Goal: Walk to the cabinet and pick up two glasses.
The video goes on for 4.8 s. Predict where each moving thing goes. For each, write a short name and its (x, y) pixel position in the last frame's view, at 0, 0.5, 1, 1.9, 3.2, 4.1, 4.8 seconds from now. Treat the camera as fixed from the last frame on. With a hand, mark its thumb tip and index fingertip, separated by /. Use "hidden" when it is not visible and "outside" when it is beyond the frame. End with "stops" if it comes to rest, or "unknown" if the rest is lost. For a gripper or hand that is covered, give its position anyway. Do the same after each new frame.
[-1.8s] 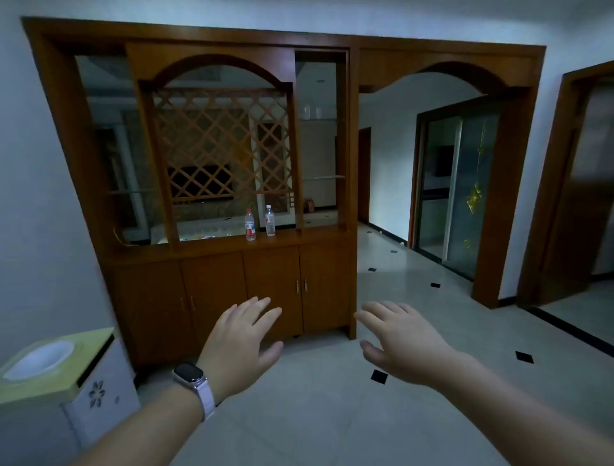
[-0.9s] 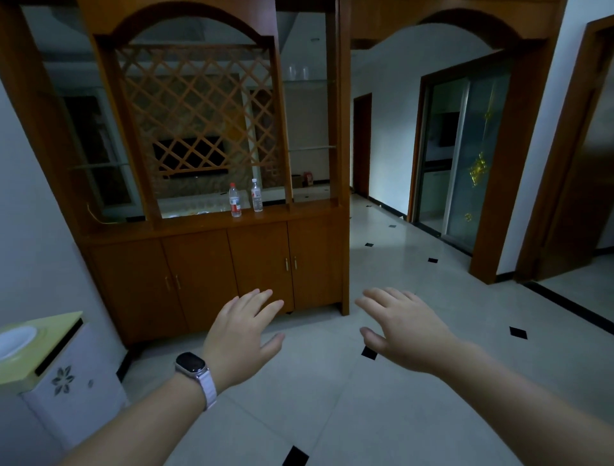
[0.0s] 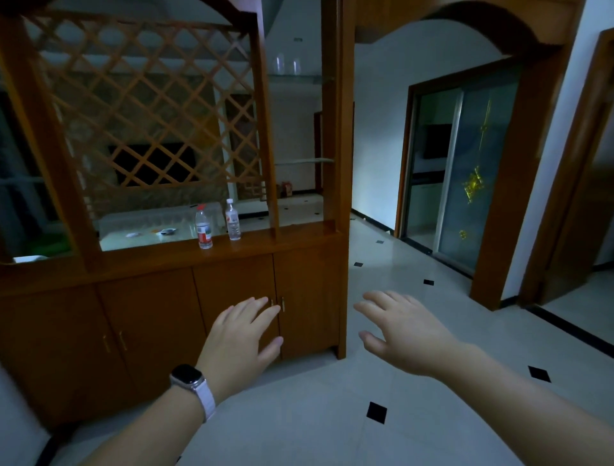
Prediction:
left hand: (281, 339)/(277, 311) (330, 258)/(324, 241) (322, 223)/(315, 214) (282, 181)/(278, 175) (297, 78)/(293, 65) (286, 54)/(272, 49) (288, 58)/(276, 53)
right hand: (357, 329)/(351, 297) (369, 253)/(363, 240) (358, 219)/(352, 209) (309, 177)/(307, 169) (318, 88)/(315, 78) (301, 63)/(305, 62) (294, 64)/(297, 62)

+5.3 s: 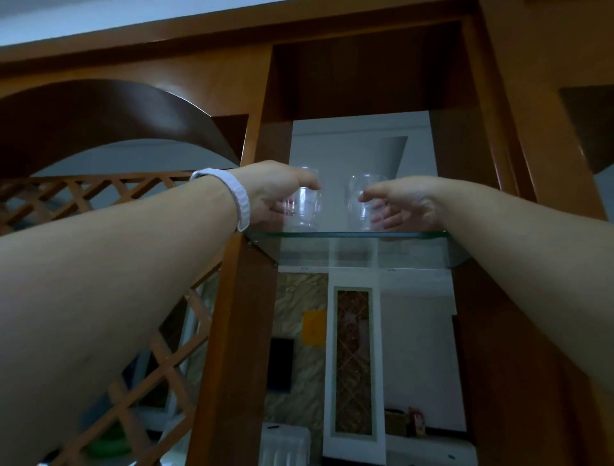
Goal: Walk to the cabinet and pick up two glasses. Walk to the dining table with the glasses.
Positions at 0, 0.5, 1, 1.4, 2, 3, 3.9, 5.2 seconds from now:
clear plastic cup: (303, 198) (299, 203) (274, 355) outside hidden hidden hidden hidden
clear plastic cup: (365, 202) (410, 194) (400, 349) outside outside hidden hidden hidden
left hand: (321, 187)/(303, 184) (320, 194)/(305, 187) (300, 350)/(267, 307) outside unknown
right hand: (358, 202)/(368, 212) (409, 192)/(403, 204) (407, 355)/(386, 349) outside outside unknown

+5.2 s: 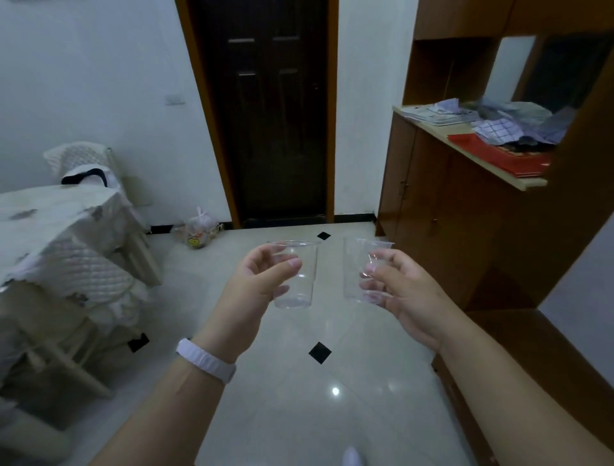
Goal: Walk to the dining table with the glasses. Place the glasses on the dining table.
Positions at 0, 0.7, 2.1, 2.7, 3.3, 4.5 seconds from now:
clear plastic cup: (295, 274) (257, 169) (153, 139) (129, 133) (73, 135) (37, 163)
clear plastic cup: (366, 271) (299, 169) (175, 136) (150, 127) (95, 128) (52, 160)
left hand: (296, 265)/(290, 248) (259, 158)/(251, 159) (153, 131)/(150, 138) (127, 128)/(124, 130) (70, 131)/(66, 132) (38, 162)/(27, 164)
right hand: (365, 267)/(366, 254) (298, 164)/(298, 164) (174, 133)/(173, 134) (149, 124)/(147, 124) (92, 125)/(92, 128) (51, 159)/(48, 160)

